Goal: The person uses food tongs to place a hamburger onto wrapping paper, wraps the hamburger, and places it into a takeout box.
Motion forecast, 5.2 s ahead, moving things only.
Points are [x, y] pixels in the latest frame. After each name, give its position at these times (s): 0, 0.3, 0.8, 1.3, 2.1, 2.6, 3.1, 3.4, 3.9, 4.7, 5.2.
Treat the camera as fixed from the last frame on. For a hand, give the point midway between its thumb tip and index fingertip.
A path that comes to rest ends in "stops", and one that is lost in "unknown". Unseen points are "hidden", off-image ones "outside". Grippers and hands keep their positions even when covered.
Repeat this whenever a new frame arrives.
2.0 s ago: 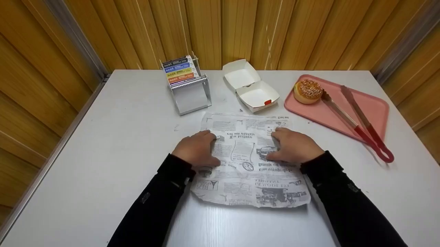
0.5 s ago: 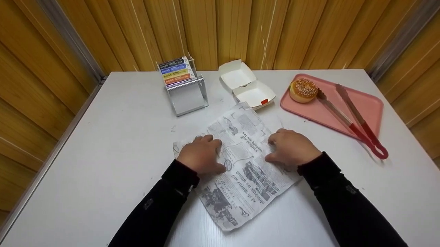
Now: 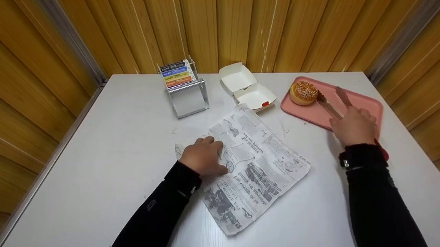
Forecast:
newsprint-patterned wrapping paper: [242, 167] [242, 166] [242, 164] [242, 163] [242, 163] [242, 162] [243, 152] stops
red-handled metal tongs: [354, 123] [354, 125] [355, 115] [333, 118] [325, 122] [326, 120] [299, 125] [292, 141] [287, 145] [288, 148] [296, 149]
sesame-bun hamburger: [303, 93] [303, 93] [303, 93] [303, 93] [304, 92] [306, 88] [257, 104] [244, 131] [239, 138] [240, 139] [241, 141]
left hand: [229, 163] [229, 164] [230, 164] [230, 160] [230, 160] [230, 157] [231, 152] unknown
right hand: [338, 119] [357, 131] [355, 119] [336, 118] [325, 128] [329, 122] [308, 131] [299, 146] [294, 151] [295, 154] [306, 144]

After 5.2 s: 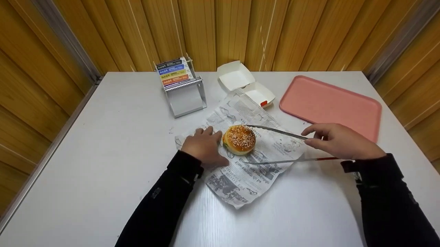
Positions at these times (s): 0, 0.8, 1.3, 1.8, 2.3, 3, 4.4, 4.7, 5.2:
red-handled metal tongs: [297, 148] [326, 115] [329, 122] [312, 123] [312, 123] [322, 122] [323, 108] [326, 110] [326, 110]
right hand: [306, 143] [338, 120] [341, 125] [324, 105] [267, 117] [315, 123] [316, 110] [269, 109] [262, 112]

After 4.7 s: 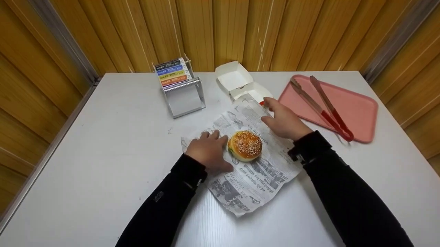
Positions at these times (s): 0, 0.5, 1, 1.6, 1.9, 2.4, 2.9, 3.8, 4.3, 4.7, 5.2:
left hand: [235, 155] [234, 152] [230, 153] [230, 148] [226, 145] [242, 142] [249, 142] [249, 143] [249, 141] [243, 143] [244, 144]
right hand: [268, 110] [262, 113] [261, 132] [252, 140] [249, 144] [250, 145] [250, 138] [254, 138] [250, 139] [250, 145] [254, 192]

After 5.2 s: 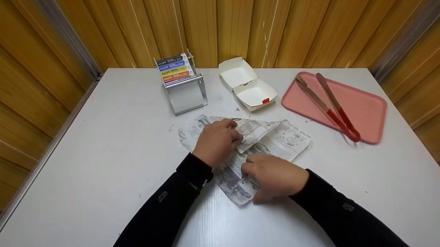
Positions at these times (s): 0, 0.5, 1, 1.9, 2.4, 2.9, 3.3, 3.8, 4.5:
newsprint-patterned wrapping paper: [242, 152] [244, 140] [244, 134] [240, 133] [239, 136] [241, 139] [242, 139] [244, 142] [244, 143]
left hand: [246, 143] [242, 130] [238, 142] [236, 121] [236, 120] [245, 133] [244, 141] stops
right hand: [255, 192] [261, 146] [261, 118] [246, 139] [244, 139] [243, 141] [243, 144] [245, 145] [247, 147]

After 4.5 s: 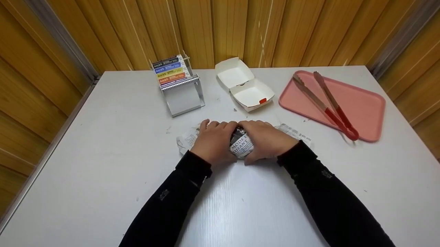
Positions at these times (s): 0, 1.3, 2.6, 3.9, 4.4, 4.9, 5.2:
newsprint-patterned wrapping paper: [241, 143] [232, 142] [232, 140] [240, 140] [241, 138] stops
left hand: [241, 145] [219, 142] [201, 124] [231, 121] [234, 127] [238, 128] [244, 131]
right hand: [244, 148] [232, 141] [232, 140] [240, 139] [246, 148] [243, 136] [245, 135]

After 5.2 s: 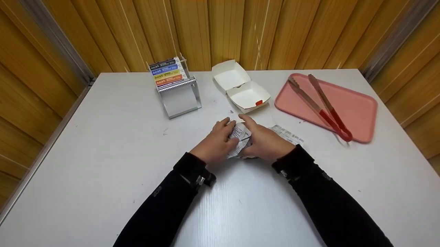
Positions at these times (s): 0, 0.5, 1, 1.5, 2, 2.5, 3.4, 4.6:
newsprint-patterned wrapping paper: [241, 139] [241, 141] [239, 143] [235, 142] [238, 143] [242, 142] [256, 139] [251, 135]
left hand: [241, 132] [241, 133] [237, 142] [239, 144] [240, 147] [243, 147] [239, 146] [239, 145]
right hand: [241, 136] [241, 143] [243, 143] [236, 143] [241, 142] [247, 139] [284, 128] [271, 112]

